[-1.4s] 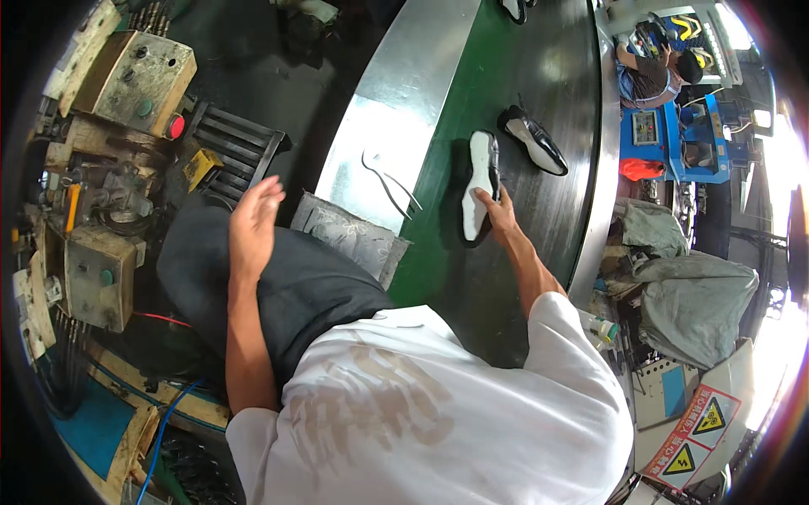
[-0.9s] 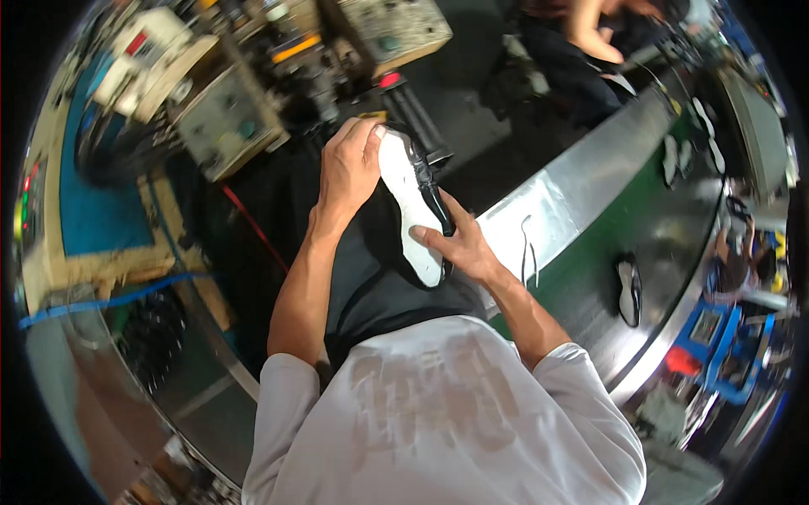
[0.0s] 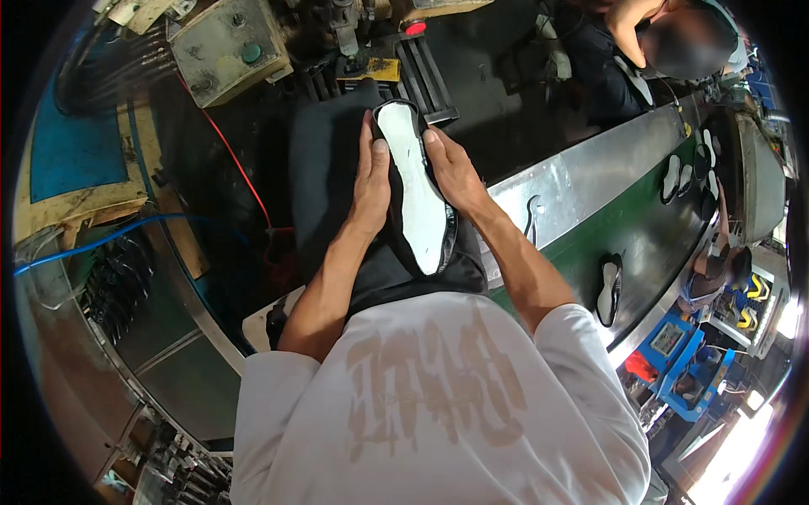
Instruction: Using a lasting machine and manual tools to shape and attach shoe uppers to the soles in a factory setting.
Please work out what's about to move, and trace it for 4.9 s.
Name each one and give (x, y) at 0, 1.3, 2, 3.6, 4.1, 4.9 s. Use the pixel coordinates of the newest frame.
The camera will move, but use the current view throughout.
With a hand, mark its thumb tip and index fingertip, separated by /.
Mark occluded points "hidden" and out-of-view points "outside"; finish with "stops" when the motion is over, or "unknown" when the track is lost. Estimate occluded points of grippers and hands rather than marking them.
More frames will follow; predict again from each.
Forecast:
black shoe with white insole: (415, 187) (407, 116) outside outside outside outside
left hand: (388, 143)/(373, 118) (342, 80)/(334, 56) (332, 137)/(319, 115) outside (328, 139)/(303, 119) (330, 130)/(308, 110)
right hand: (428, 134)/(420, 130) (432, 209)/(410, 166) outside outside (332, 33)/(342, 16) outside

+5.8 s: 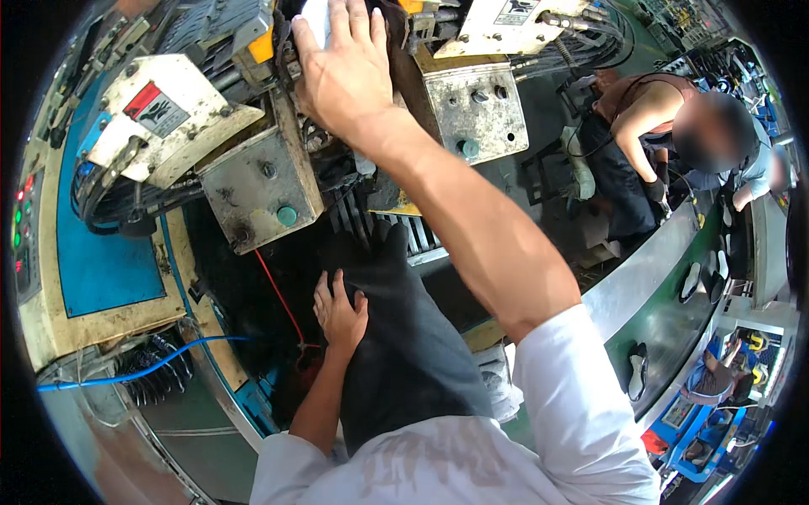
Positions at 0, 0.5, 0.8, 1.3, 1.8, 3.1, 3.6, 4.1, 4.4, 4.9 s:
black shoe with white insole: (319, 23) outside (312, 8) (312, 8) (312, 8) (312, 8) (312, 8) (312, 8) (312, 8) (360, 111)
black shoe with white insole: (603, 406) (603, 406) (603, 406) (603, 406) (586, 415) (433, 394) (429, 392) (434, 381) (434, 382) (514, 356)
left hand: (358, 295)/(338, 272) (358, 293)/(343, 268) (353, 283)/(343, 260) (440, 318)/(446, 307) (473, 328)/(478, 316) (390, 336)/(403, 306) (411, 330)/(390, 302) (386, 287)/(385, 279) (382, 294)/(401, 281) (307, 117)/(327, 109)
right hand: (310, 56)/(301, 18) (290, 48)/outside (406, 245)/(412, 205) (565, 451)/(588, 447) (565, 407)/(581, 412) (454, 330)/(442, 304) (426, 399)/(440, 353) (449, 401)/(423, 390) (458, 398)/(431, 387) (489, 370)/(483, 345)

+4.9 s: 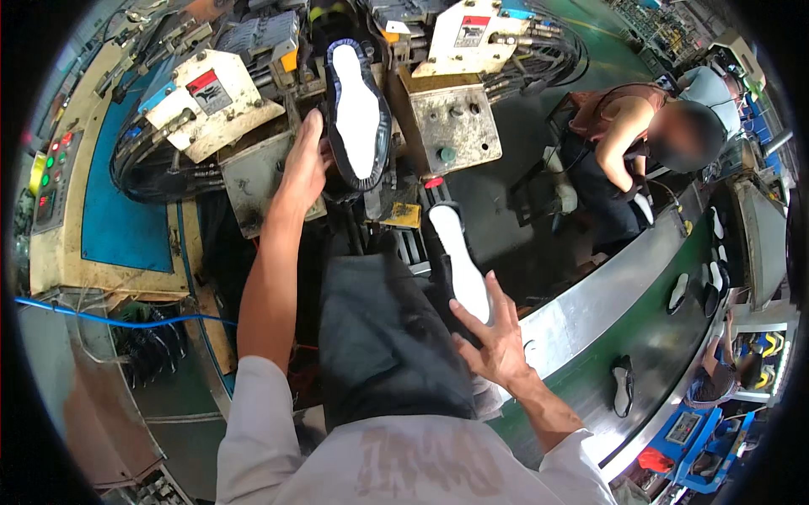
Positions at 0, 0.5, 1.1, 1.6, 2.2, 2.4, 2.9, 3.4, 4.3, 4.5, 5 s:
black shoe with white insole: (355, 116) (279, 166) (288, 298) (314, 337) (341, 331) (351, 318) (353, 258) (372, 308) (386, 339) (386, 335) (382, 332)
black shoe with white insole: (459, 268) (365, 89) (347, 92) (355, 86) (348, 86) (341, 63) hidden hidden hidden hidden hidden
metal lasting pliers: (527, 347) (527, 347) (527, 347) (527, 347) (527, 347) (527, 347) (527, 347) (527, 347) (469, 317) (415, 298) (407, 297)
left hand: (316, 116)/(331, 116) (249, 191)/(276, 165) (277, 312)/(287, 290) (303, 333)/(312, 312) (329, 326)/(327, 305) (340, 326)/(334, 302) (347, 302)/(333, 266) (380, 342)/(347, 295) (390, 296)/(369, 265) stops
right hand: (462, 338)/(453, 307) (376, 165)/(348, 118) (347, 168)/(328, 127) (351, 163)/(338, 119) (350, 160)/(337, 116) (341, 130)/(330, 90) (322, 68)/(313, 42) (421, 196)/(412, 166) (469, 334)/(470, 343) (426, 316)/(437, 325) (410, 312)/(421, 321)

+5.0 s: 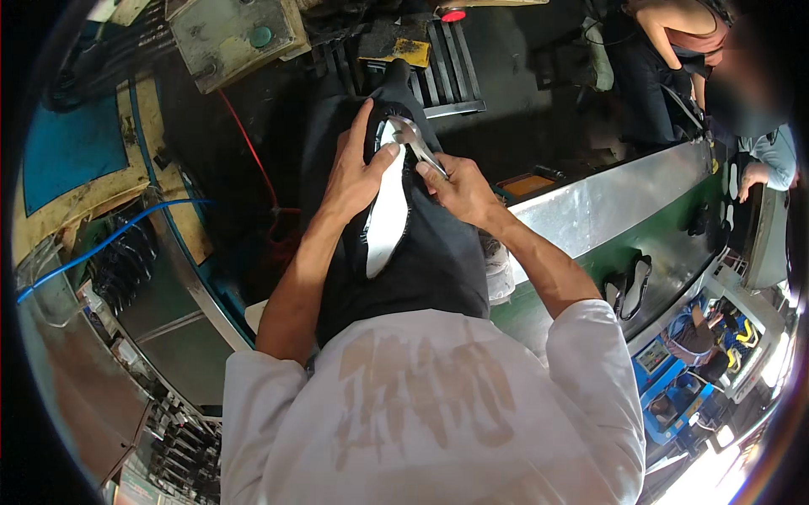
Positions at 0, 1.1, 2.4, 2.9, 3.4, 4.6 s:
black shoe with white insole: (386, 196) (383, 193) (389, 187) (385, 194) (387, 193) (507, 238)
metal lasting pliers: (418, 145) (401, 115) (419, 71) (405, 206) (440, 60) (588, 234)
left hand: (392, 148)/(366, 104) (391, 148)/(367, 105) (392, 221)/(350, 176) (396, 240)/(351, 179) (388, 217)/(350, 175) (509, 243)/(511, 213)
right hand: (420, 167)/(432, 179) (413, 139)/(431, 140) (438, 124)/(447, 107) (436, 223)/(443, 204) (438, 122)/(448, 103) (585, 267)/(565, 265)

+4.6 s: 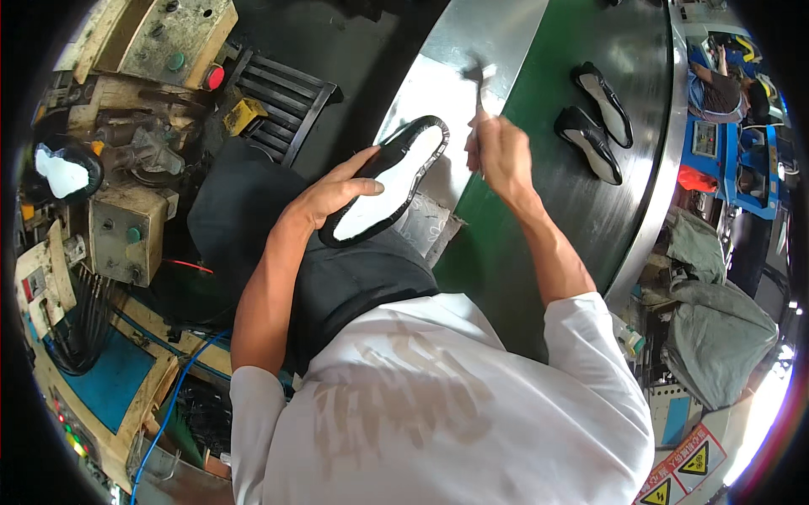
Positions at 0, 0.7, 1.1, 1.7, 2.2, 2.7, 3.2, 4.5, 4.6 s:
black shoe with white insole: (386, 181) (237, 253) (241, 287) (254, 436) (266, 438) hidden hidden (273, 439) (273, 439)
black shoe with white insole: (589, 145) (589, 145) (589, 145) (589, 145) (589, 145) (589, 145) (575, 148) (248, 278) (247, 278)
metal lasting pliers: (479, 91) (262, 249) (244, 307) (241, 258) (359, 127) (435, 143) (432, 149) stops
left hand: (379, 187)/(378, 154) (294, 269)/(240, 228) (293, 289)/(246, 257) (282, 413)/(268, 430) (307, 427)/(280, 427) (242, 376)/(231, 368) (232, 313)/(221, 292) (180, 256)/(177, 245) (182, 255)/(178, 244)
right hand: (482, 128)/(471, 145) (351, 221)/(355, 198) (352, 231)/(337, 217) (323, 180)/(322, 176) (405, 85)/(419, 84) (459, 135)/(480, 124) (581, 169)/(598, 141) (207, 260)/(194, 215) (208, 261)/(194, 215)

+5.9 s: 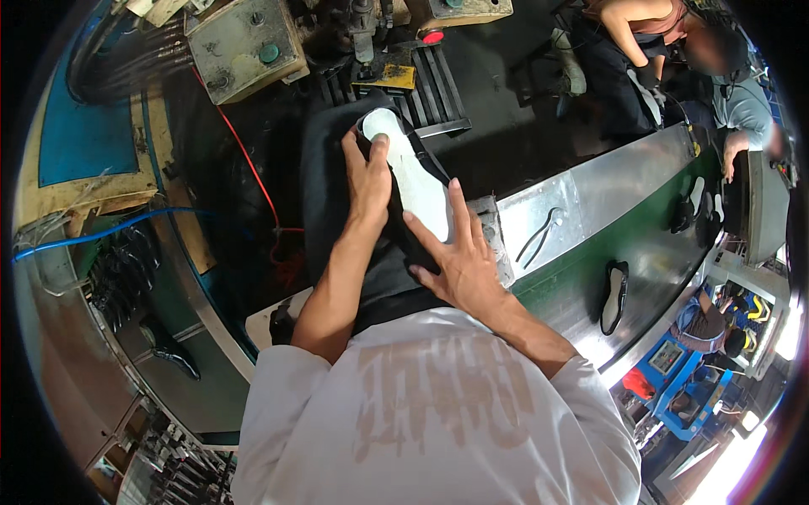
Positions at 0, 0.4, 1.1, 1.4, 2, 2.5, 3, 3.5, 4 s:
black shoe with white insole: outside outside outside outside (243, 153) (307, 111) (322, 76) (307, 101) (400, 175)
black shoe with white insole: (411, 177) (415, 171) (493, 51) outside outside outside hidden hidden hidden
left hand: (378, 137)/(359, 125) (370, 110)/(368, 104) outside outside (227, 181)/(250, 140) (265, 117)/(313, 105) (307, 93)/(293, 70) (292, 113)/(294, 98) (348, 180)/(332, 148)
right hand: (419, 263)/(410, 207) (432, 256)/(408, 216) (487, 173)/(483, 129) (454, 22)/outside outside outside outside (322, 123)/(335, 79) (488, 161)/(490, 140)

